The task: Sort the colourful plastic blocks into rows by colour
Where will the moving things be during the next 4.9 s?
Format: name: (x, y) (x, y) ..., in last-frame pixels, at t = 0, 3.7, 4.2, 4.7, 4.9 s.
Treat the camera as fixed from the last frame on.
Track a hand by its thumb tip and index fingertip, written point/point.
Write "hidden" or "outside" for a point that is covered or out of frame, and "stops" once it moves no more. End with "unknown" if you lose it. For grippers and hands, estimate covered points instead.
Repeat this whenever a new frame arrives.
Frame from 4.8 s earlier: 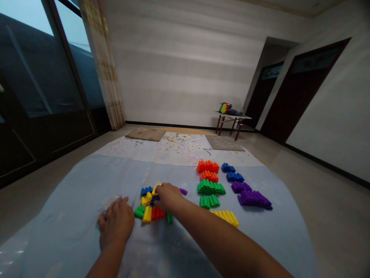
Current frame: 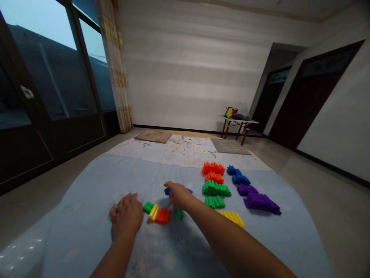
blue plastic block: (168, 191) (227, 167) (227, 168) stops
right hand: (170, 195)/(163, 187) (229, 171)/(223, 160) (229, 174)/(223, 166) (235, 163)/(229, 158) (242, 190)/(236, 187)

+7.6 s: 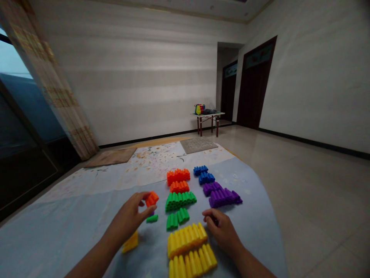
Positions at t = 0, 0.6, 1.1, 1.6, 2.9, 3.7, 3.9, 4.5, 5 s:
orange three-stud block: (151, 199) (182, 181) (180, 181) (174, 187) stops
green two-stud block: (87, 267) (87, 267) (87, 267) (87, 267) (130, 247) (157, 227) (162, 225) (166, 224) (168, 222)
left hand: (155, 205)/(151, 197) (183, 186)/(182, 176) (182, 187)/(180, 175) (125, 200)/(126, 197) (138, 249)/(133, 241) (157, 239)/(157, 225) (162, 234)/(163, 221) (168, 232)/(165, 218) (162, 222)/(160, 211)

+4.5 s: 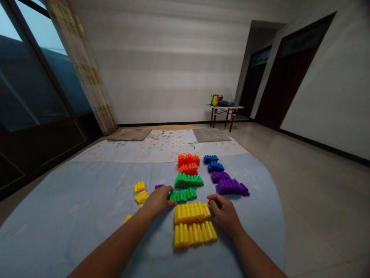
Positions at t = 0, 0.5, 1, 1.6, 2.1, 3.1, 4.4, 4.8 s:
green single-stud block: (163, 191) (163, 191) (163, 191) (164, 190) (159, 192) (164, 207) (184, 190) hidden
left hand: (174, 203)/(173, 192) (171, 194)/(170, 185) (160, 192)/(162, 187) (160, 193)/(163, 190) (158, 198)/(160, 192) (165, 211)/(164, 206) (186, 194)/(187, 183) (141, 192)/(140, 191)

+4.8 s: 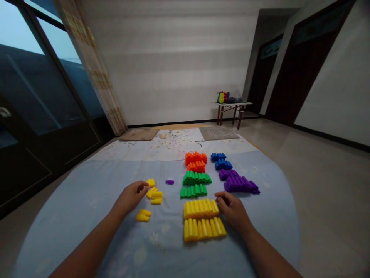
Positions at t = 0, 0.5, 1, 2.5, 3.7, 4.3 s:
yellow two-stud block: (144, 215) (144, 215) (144, 215) (144, 215) (147, 216) (151, 228)
yellow plastic block: (157, 198) (159, 199) (159, 205) (199, 220) hidden hidden
left hand: (151, 187)/(151, 187) (160, 195)/(165, 191) (159, 211)/(159, 205) (203, 236)/(206, 214) (153, 217)/(149, 209) (155, 229)/(142, 236)

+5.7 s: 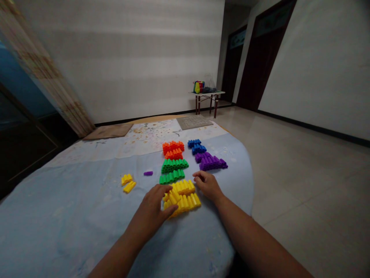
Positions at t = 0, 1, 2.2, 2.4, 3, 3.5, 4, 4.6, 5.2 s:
yellow two-stud block: (173, 198) (186, 196) hidden hidden hidden hidden hidden hidden hidden
yellow three-stud block: (127, 179) (127, 179) (126, 180) (126, 180) (126, 180) (125, 179) (126, 179) (128, 177) (188, 194)
left hand: (175, 206)/(173, 190) (195, 212)/(195, 193) unknown
right hand: (197, 179)/(193, 177) (196, 178)/(192, 177) (196, 178)/(193, 177) (196, 187)/(192, 180) (198, 197)/(192, 182) (193, 190)/(188, 177) (192, 192)/(188, 179) (193, 185)/(191, 173) (201, 178)/(200, 175)

